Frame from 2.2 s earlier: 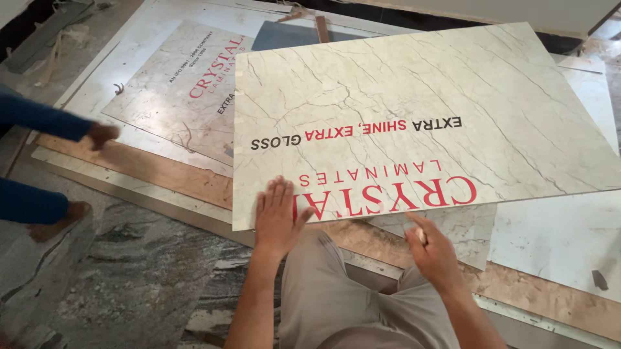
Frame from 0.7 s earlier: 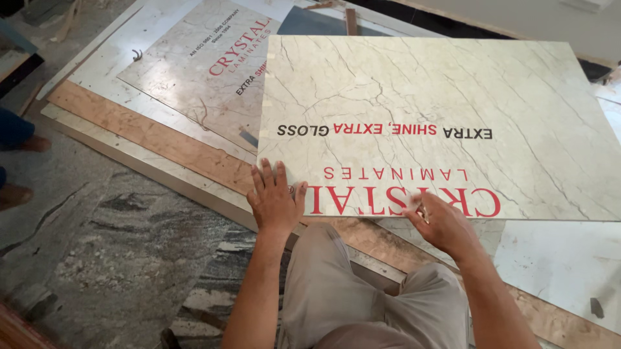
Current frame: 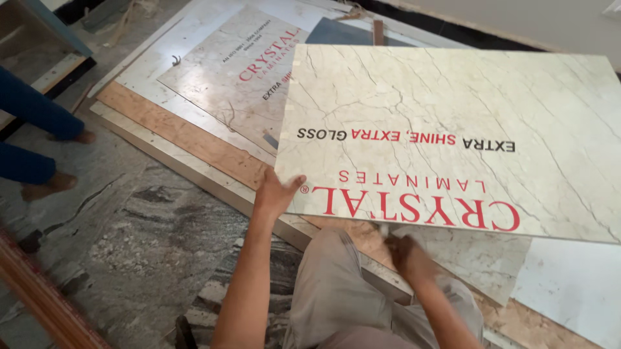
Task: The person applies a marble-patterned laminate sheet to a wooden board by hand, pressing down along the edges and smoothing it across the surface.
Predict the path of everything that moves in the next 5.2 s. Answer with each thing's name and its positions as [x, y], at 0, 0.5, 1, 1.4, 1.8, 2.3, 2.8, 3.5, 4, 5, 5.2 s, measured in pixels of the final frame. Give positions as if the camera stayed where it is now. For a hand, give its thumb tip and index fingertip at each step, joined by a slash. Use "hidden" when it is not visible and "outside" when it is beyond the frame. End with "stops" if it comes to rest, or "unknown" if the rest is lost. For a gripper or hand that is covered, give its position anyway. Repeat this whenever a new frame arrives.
marble-patterned laminated board: [458, 132] [451, 122] [445, 116] [441, 117] [440, 117] [438, 116] [442, 117] [443, 119] [441, 119] [426, 111] [424, 111]
crumpled wad of masking tape: [419, 214] [409, 214] [406, 213] [404, 212] [405, 213] [394, 223] [400, 223] [402, 246] [399, 257] [369, 215] [371, 216]
left hand: [304, 178]/[277, 172] [315, 191]/[287, 191] [313, 191]/[286, 189] [311, 191]/[285, 190] [312, 190]/[284, 192] [309, 191]/[283, 193] [310, 189]/[285, 189] [310, 191]/[285, 190] [310, 192]/[286, 191] stops
right hand: [387, 247]/[388, 237] [413, 215]/[399, 207] [407, 214]/[397, 214] [400, 211]/[391, 201] [397, 213]/[396, 201] [399, 214]/[398, 213] [404, 217]/[396, 213] [391, 233]/[400, 240] [381, 249]/[390, 251] [368, 216]/[367, 213] [368, 216]/[368, 212]

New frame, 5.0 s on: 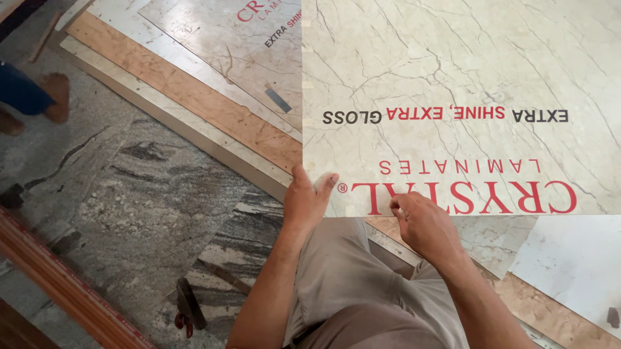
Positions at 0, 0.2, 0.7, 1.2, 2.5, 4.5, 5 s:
marble-patterned laminated board: [492, 97] [490, 97] [491, 99] [495, 101] [505, 105] [425, 93] [489, 108]
crumpled wad of masking tape: [398, 210] [399, 212] [399, 213] hidden [355, 207] hidden [364, 220]
left hand: [337, 177]/[307, 170] [336, 176]/[308, 172] [335, 177]/[308, 171] [336, 177]/[308, 171] [317, 188]/[302, 165] [340, 192]/[327, 170] [318, 202]/[302, 176]
right hand: [397, 211]/[395, 207] [396, 211]/[396, 206] [396, 212]/[396, 206] [390, 225]/[387, 219] [357, 212]/[350, 208] [362, 198]/[355, 187] [361, 224]/[355, 215]

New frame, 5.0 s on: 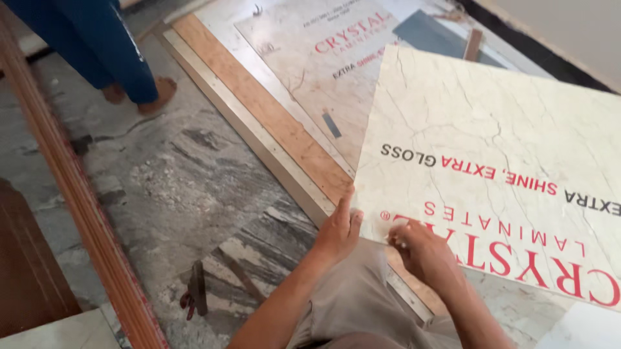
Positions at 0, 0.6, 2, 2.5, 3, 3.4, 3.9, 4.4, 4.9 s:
marble-patterned laminated board: [540, 167] [532, 171] [549, 166] [508, 156] [499, 153] [499, 153] [496, 153] [499, 155] [528, 161]
crumpled wad of masking tape: [400, 242] [401, 244] [409, 245] [374, 219] [370, 224] [373, 224] [369, 219] [378, 234] [387, 250]
left hand: [359, 216]/[349, 190] [361, 212]/[351, 186] [360, 206]/[362, 186] [354, 202]/[357, 198] [353, 202]/[359, 199] [354, 203]/[360, 199] [356, 204]/[361, 199] [354, 203]/[360, 199] [362, 211]/[357, 201]
right hand: [397, 245]/[393, 236] [396, 245]/[396, 234] [402, 240]/[408, 230] [369, 218]/[368, 213] [371, 225]/[367, 218] [371, 223]/[366, 216] [366, 219]/[370, 216] [362, 230]/[360, 224] [365, 231]/[369, 224]

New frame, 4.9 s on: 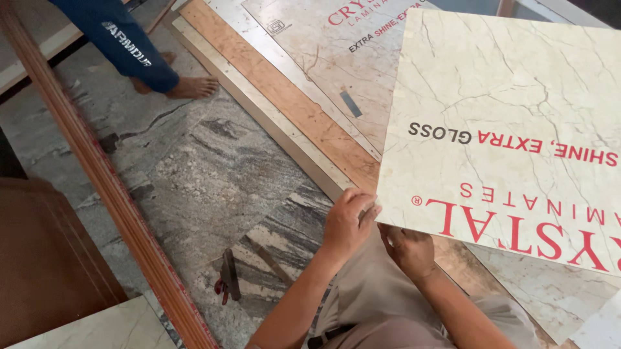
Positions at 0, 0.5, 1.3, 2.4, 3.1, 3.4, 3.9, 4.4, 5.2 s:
marble-patterned laminated board: [577, 141] [605, 133] outside [619, 135] [605, 136] [602, 135] [605, 133] outside [618, 137]
crumpled wad of masking tape: [409, 247] [420, 265] [479, 218] [474, 219] [475, 221] [477, 223] [504, 210] [482, 232] [503, 277]
left hand: [379, 206]/[373, 196] [381, 215]/[375, 199] [384, 211]/[375, 199] [379, 219]/[374, 215] [360, 204]/[361, 213] [373, 211]/[372, 214] [382, 220]/[385, 223] [391, 243]/[384, 226] [405, 151]/[399, 141]
right hand: [384, 225]/[388, 218] [404, 260]/[422, 266] [459, 202]/[476, 213] [455, 204]/[469, 213] [455, 205]/[470, 214] [459, 205]/[473, 217] [492, 202]/[498, 189] [477, 227]/[475, 203] [493, 266]/[492, 257]

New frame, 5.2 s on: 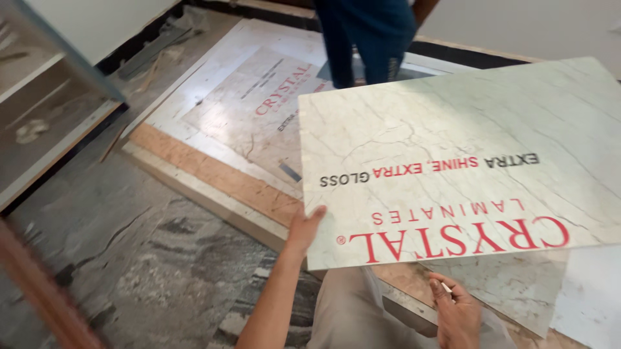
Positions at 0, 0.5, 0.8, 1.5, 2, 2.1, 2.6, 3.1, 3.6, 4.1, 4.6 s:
marble-patterned laminated board: [471, 150] [458, 157] [463, 169] [473, 164] [460, 162] [458, 163] [455, 166] [467, 170] [475, 168] [472, 169] [479, 168]
crumpled wad of masking tape: [445, 289] [471, 277] [522, 284] [543, 281] [559, 280] [557, 279] [558, 283] [475, 306] [467, 326] [457, 325] [454, 326]
left hand: [324, 205]/[320, 197] [350, 243]/[344, 234] [401, 292]/[398, 293] [438, 340]/[443, 306] [447, 337]/[457, 328] [449, 334]/[455, 326] [424, 344]/[432, 338] [411, 346]/[415, 342] [419, 311]/[421, 293] [394, 298]/[401, 291] [392, 302]/[400, 296]
right hand: [433, 281]/[433, 273] [455, 266]/[461, 268] [511, 274]/[516, 272] [560, 271]/[559, 266] [543, 265]/[555, 264] [544, 267]/[555, 266] [542, 270]/[555, 270] [461, 307]/[471, 287] [455, 329]/[459, 329] [442, 326]/[451, 324] [439, 324]/[449, 322]

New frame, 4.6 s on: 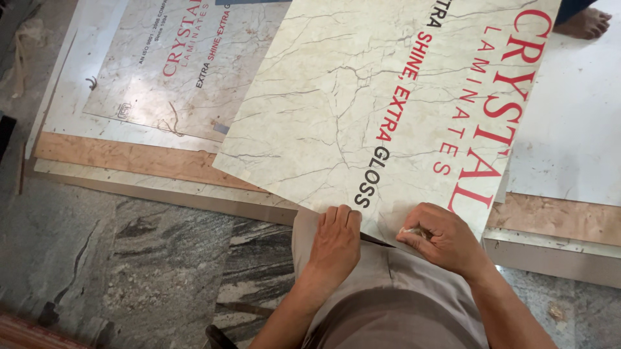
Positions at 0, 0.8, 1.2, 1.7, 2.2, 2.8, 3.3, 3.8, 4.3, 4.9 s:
left hand: [353, 230]/[358, 222] [355, 229]/[362, 216] [357, 229]/[363, 218] [357, 230]/[359, 226] [354, 241]/[357, 231] [388, 275]/[387, 258] [358, 234]/[356, 222] [313, 225]/[350, 215] [334, 210]/[350, 195] [334, 209]/[349, 194]
right hand: [399, 236]/[409, 231] [400, 235]/[410, 230] [399, 237]/[410, 232] [398, 235]/[408, 230] [401, 233]/[408, 228] [400, 268]/[398, 231] [415, 234]/[416, 231] [402, 234]/[405, 228] stops

